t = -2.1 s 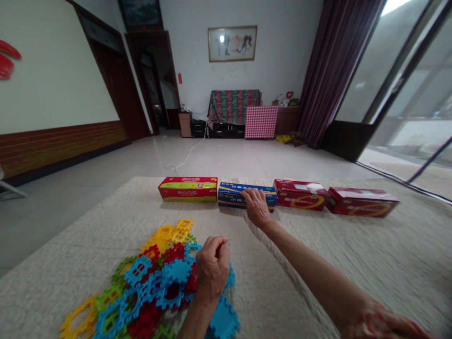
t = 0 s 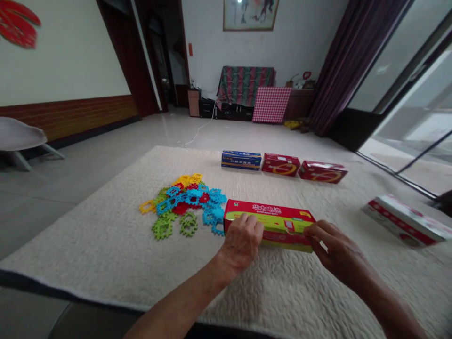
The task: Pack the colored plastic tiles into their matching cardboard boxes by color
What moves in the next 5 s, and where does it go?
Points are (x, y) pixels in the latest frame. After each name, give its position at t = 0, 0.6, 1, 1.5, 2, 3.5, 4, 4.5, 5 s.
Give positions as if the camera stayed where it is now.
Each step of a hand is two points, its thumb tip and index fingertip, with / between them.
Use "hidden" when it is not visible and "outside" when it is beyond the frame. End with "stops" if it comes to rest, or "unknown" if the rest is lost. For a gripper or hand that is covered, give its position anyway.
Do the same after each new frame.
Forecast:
red and lime-green cardboard box: (269, 225) (237, 216) (235, 208) (240, 210) (240, 211) (240, 208) stops
left hand: (257, 229)/(257, 234) (222, 221)/(223, 226) (223, 215)/(224, 217) (230, 219)/(230, 220) (228, 220)/(230, 219) (229, 220)/(232, 218) stops
right hand: (309, 237)/(305, 239) (266, 231)/(261, 234) (263, 217)/(259, 220) (270, 222)/(265, 224) (268, 213)/(265, 216) (262, 212)/(256, 204) (267, 181)/(263, 180) (268, 172)/(266, 170) (258, 185)/(257, 185)

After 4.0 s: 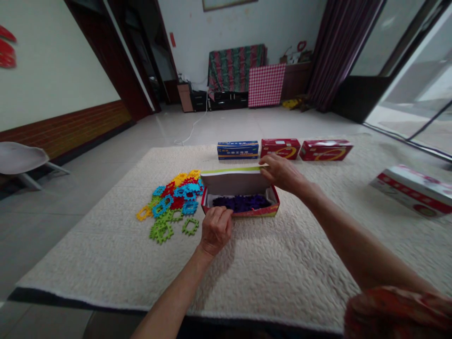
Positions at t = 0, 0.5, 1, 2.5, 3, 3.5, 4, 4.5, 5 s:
red and lime-green cardboard box: (239, 201) (240, 198) (240, 198) (239, 201) (235, 190) (227, 187) (225, 180) (205, 156) (198, 152)
bunch of purple plastic tiles: (242, 202) (242, 202) (242, 202) (240, 201) (236, 193) (225, 187) (222, 177) (196, 145) (198, 163)
left hand: (228, 215)/(233, 212) (229, 215)/(234, 211) (230, 213)/(234, 209) (203, 193)/(205, 191) (198, 187)/(202, 180) (195, 183)/(193, 175) (191, 176)/(187, 169) (173, 151)/(165, 145) (172, 150)/(164, 145)
right hand: (263, 169)/(260, 168) (264, 160)/(262, 158) (256, 174)/(255, 174) (271, 192)/(267, 184) (271, 181)/(265, 175) (258, 182)/(253, 172) (259, 180)/(253, 170) (236, 155)/(230, 147) (227, 154)/(222, 147)

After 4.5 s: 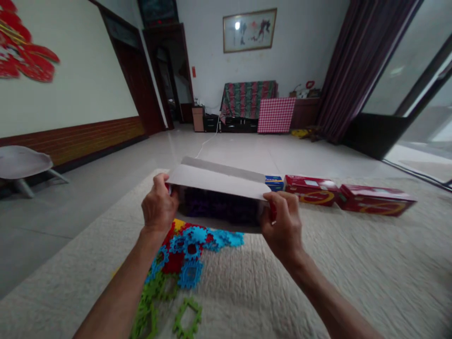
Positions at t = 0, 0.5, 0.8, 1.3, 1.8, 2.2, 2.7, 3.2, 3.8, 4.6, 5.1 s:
red and lime-green cardboard box: (220, 198) (210, 187) (213, 191) (280, 249) (301, 325) (302, 334) outside outside outside outside outside
bunch of purple plastic tiles: (221, 207) (216, 229) hidden hidden hidden hidden hidden hidden hidden hidden hidden
left hand: (179, 184)/(170, 175) (177, 179)/(168, 172) (182, 185)/(178, 178) (222, 229)/(210, 205) (230, 287)/(218, 263) (223, 281)/(227, 280) (222, 274)/(221, 253) (233, 284)/(232, 273) (223, 280)/(228, 284) (236, 304)/(231, 281) (239, 312)/(231, 292)
right hand: (265, 203)/(259, 192) (249, 195)/(243, 186) (249, 194)/(244, 185) (346, 252)/(343, 229) (374, 323)/(370, 288) (370, 300)/(355, 277) (434, 320)/(380, 279) outside/(390, 307) outside outside outside

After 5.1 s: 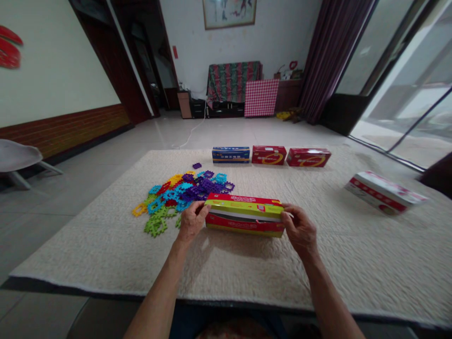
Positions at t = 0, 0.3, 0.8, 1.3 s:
left hand: (209, 206)/(207, 204) (209, 211)/(209, 203) (208, 211)/(210, 211) (213, 218)/(214, 216)
right hand: (284, 213)/(284, 212) (284, 219)/(282, 219) (284, 220)/(282, 222) (279, 224)/(286, 225)

